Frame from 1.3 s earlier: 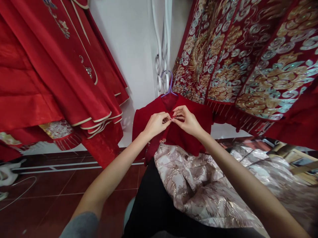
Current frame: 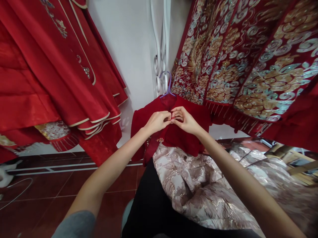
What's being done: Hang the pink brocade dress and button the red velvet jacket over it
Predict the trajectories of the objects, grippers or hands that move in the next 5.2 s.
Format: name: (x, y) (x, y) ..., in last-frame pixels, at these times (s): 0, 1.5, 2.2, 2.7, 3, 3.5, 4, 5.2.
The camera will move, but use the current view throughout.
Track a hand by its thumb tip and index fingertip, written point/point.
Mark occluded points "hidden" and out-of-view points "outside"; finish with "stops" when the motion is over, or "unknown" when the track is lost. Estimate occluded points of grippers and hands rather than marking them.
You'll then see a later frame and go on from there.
left hand: (172, 122)/(169, 123) (182, 154)/(181, 145) (152, 137)/(149, 133) (155, 136)/(154, 132) (155, 135)/(155, 132) (159, 148)/(159, 145) (165, 151)/(166, 150) (166, 152)/(164, 149)
right hand: (172, 122)/(173, 113) (169, 135)/(172, 128) (158, 134)/(156, 130) (158, 134)/(156, 131) (158, 133)/(155, 131) (169, 140)/(165, 137) (172, 149)/(168, 144) (168, 150)/(170, 149)

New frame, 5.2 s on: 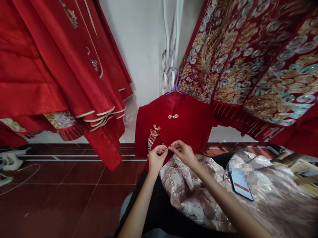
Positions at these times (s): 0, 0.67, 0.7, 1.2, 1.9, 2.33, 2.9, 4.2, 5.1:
red velvet jacket: (173, 128) (172, 128) (173, 128) (174, 127) (176, 128) (176, 128) (181, 128) (180, 106) (178, 109)
left hand: (167, 150)/(166, 147) (162, 151)/(162, 145) (162, 151)/(162, 146) (166, 150)/(166, 148) (158, 132)/(158, 132) (160, 130)/(160, 130) (176, 119)/(175, 118) (157, 108)/(155, 110) (146, 109)/(146, 109)
right hand: (170, 148)/(172, 146) (175, 144)/(174, 142) (176, 143)/(175, 141) (171, 149)/(170, 145) (178, 151)/(177, 149) (176, 151)/(177, 149) (194, 155)/(192, 153) (203, 110)/(200, 107) (204, 112)/(206, 113)

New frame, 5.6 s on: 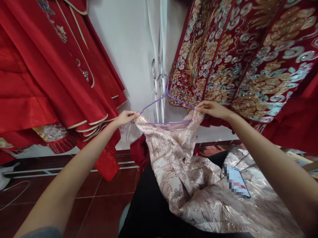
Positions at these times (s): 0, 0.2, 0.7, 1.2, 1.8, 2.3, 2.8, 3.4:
left hand: (140, 116)/(140, 118) (135, 115)/(136, 115) (140, 130)/(142, 131) (149, 117)/(151, 119) (148, 116)/(150, 119) (145, 119)/(149, 122) (130, 129)/(129, 127) (131, 128)/(130, 126)
right hand: (197, 110)/(196, 110) (201, 109)/(202, 110) (200, 132)/(201, 133) (203, 132)/(203, 131) (216, 121)/(214, 120) (189, 110)/(188, 108) (193, 107)/(191, 106) (193, 107)/(191, 106)

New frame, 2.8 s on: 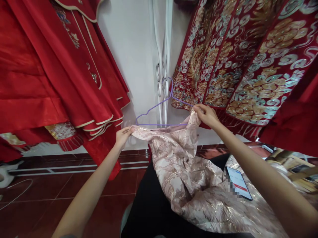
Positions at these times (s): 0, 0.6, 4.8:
left hand: (135, 129)/(133, 127) (135, 128)/(134, 126) (141, 114)/(138, 112)
right hand: (195, 108)/(193, 108) (195, 108)/(193, 108) (209, 113)/(210, 119)

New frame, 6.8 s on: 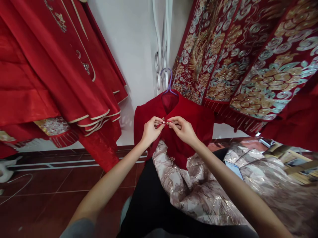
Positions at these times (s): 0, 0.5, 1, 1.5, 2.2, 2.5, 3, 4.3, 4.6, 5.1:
left hand: (164, 125)/(163, 122) (167, 125)/(167, 124) (168, 125)/(169, 125) (172, 141)/(171, 124) (169, 138)/(172, 125) (165, 129)/(175, 131) (152, 137)/(155, 138) (152, 132)/(152, 129) (149, 135)/(148, 132) (154, 156)/(153, 154)
right hand: (170, 124)/(169, 121) (170, 123)/(168, 120) (170, 122)/(172, 118) (169, 137)/(175, 120) (180, 134)/(181, 123) (178, 133)/(179, 128) (159, 143)/(160, 138) (154, 129)/(153, 128) (158, 136)/(155, 131) (165, 152)/(165, 148)

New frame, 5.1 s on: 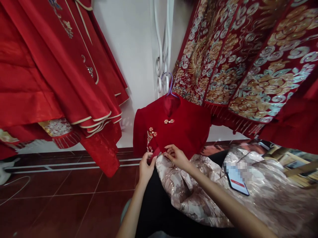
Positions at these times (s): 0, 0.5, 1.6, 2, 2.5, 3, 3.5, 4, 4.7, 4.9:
left hand: (155, 157)/(154, 155) (171, 169)/(174, 168) (162, 155)/(160, 152) (160, 155)/(160, 152) (163, 155)/(161, 151) (161, 156)/(161, 153) (154, 153)/(154, 151) (161, 154)/(160, 154) (156, 133)/(156, 133) (157, 132)/(157, 133)
right hand: (166, 154)/(166, 149) (174, 156)/(171, 155) (166, 153)/(162, 150) (167, 152)/(163, 150) (165, 151)/(161, 149) (163, 151)/(161, 149) (171, 151)/(168, 150) (165, 157)/(165, 153) (173, 152)/(172, 149) (172, 153)/(172, 150)

